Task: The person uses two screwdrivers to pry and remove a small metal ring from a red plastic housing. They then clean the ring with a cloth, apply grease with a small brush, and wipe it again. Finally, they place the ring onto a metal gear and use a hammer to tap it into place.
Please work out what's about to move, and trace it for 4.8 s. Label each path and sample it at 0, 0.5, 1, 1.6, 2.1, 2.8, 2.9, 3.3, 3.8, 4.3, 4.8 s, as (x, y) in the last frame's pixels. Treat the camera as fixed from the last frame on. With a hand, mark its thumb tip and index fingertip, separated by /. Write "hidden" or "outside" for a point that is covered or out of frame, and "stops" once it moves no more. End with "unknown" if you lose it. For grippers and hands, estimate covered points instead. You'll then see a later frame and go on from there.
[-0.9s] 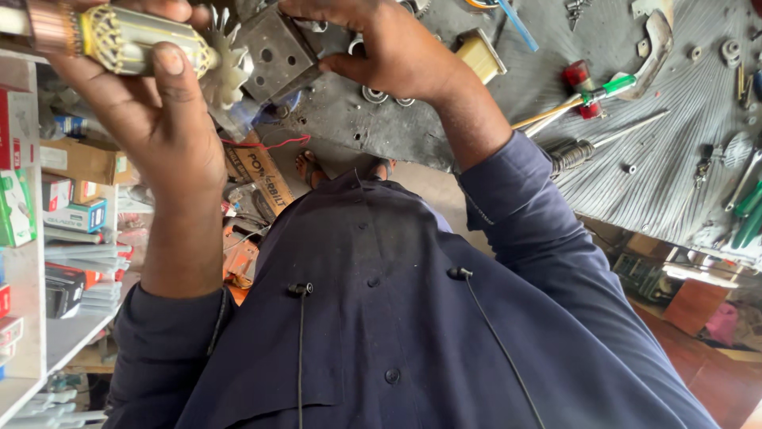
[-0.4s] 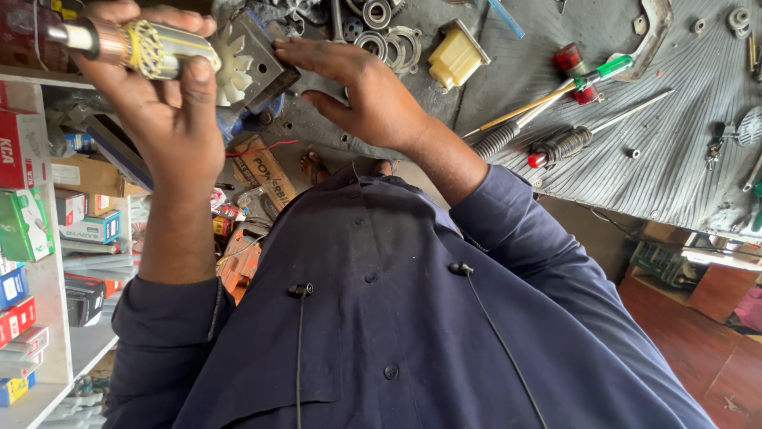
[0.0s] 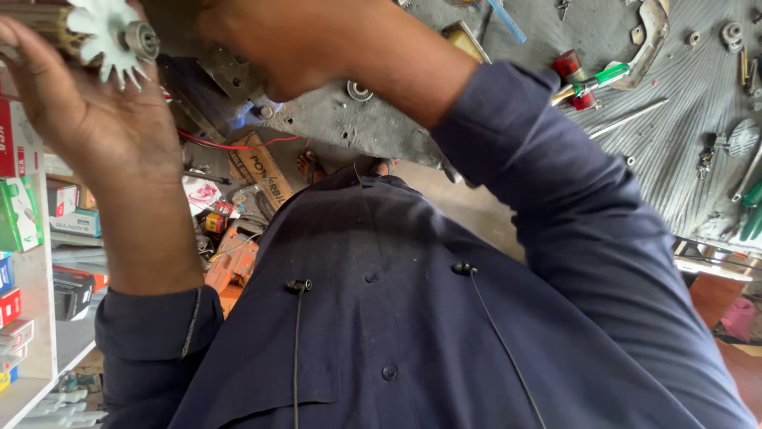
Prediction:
motor armature with white fan: (89, 32) (64, 59) (78, 56) (200, 21) (185, 46) (181, 62) (177, 48) (183, 29) (207, 7) outside outside
metal plate with holes: (233, 69) (257, 44) (257, 47) (258, 54) (258, 54) (258, 54) (258, 54) (258, 54) (258, 54) hidden hidden
red-faced mallet with steel shaft: (564, 93) (564, 93) (564, 93) (564, 93) (564, 93) (536, 109) (543, 108) (605, 111) (416, 81) outside outside
left hand: (10, 22)/outside (49, 66)/(29, 34) (89, 61)/(51, 28) (238, 36)/outside (222, 48)/(183, 33) (168, 25)/(179, 44) (183, 24)/(180, 34) (218, 10)/(200, 5) outside/(227, 6) outside outside
right hand: (279, 81)/(218, 39) (290, 33)/(282, 40) (292, 51)/(291, 53) (355, 152)/(345, 140) (499, 135)/(508, 152) (470, 140)/(511, 138) (491, 134)/(529, 127) (566, 123)/(596, 121) (463, 149)/(480, 111) (464, 41)/outside (446, 66)/(458, 21)

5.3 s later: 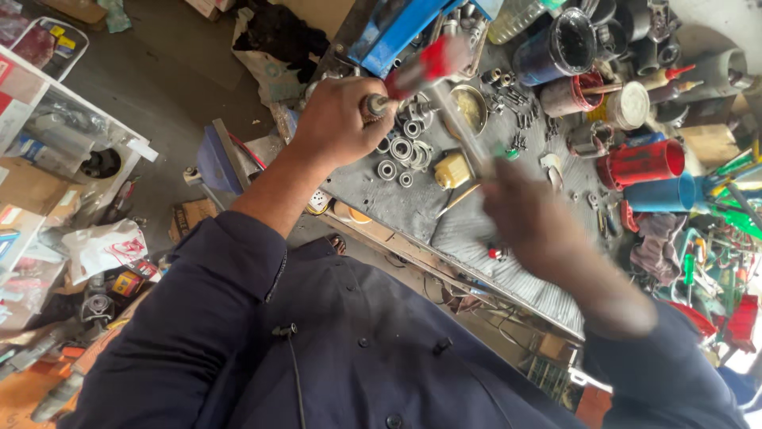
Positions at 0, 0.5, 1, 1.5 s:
motor armature with white fan: (374, 107) (374, 107) (366, 108) (339, 126)
red-faced mallet with steel shaft: (458, 125) (680, 163) (542, 172) (526, 243)
left hand: (400, 106)/(379, 111) (406, 104)/(389, 101) (397, 104)/(375, 108) (374, 121)/(355, 126)
right hand: (483, 187)/(493, 163) (681, 180)/(606, 163) (533, 220)/(508, 211) (503, 271)/(494, 265)

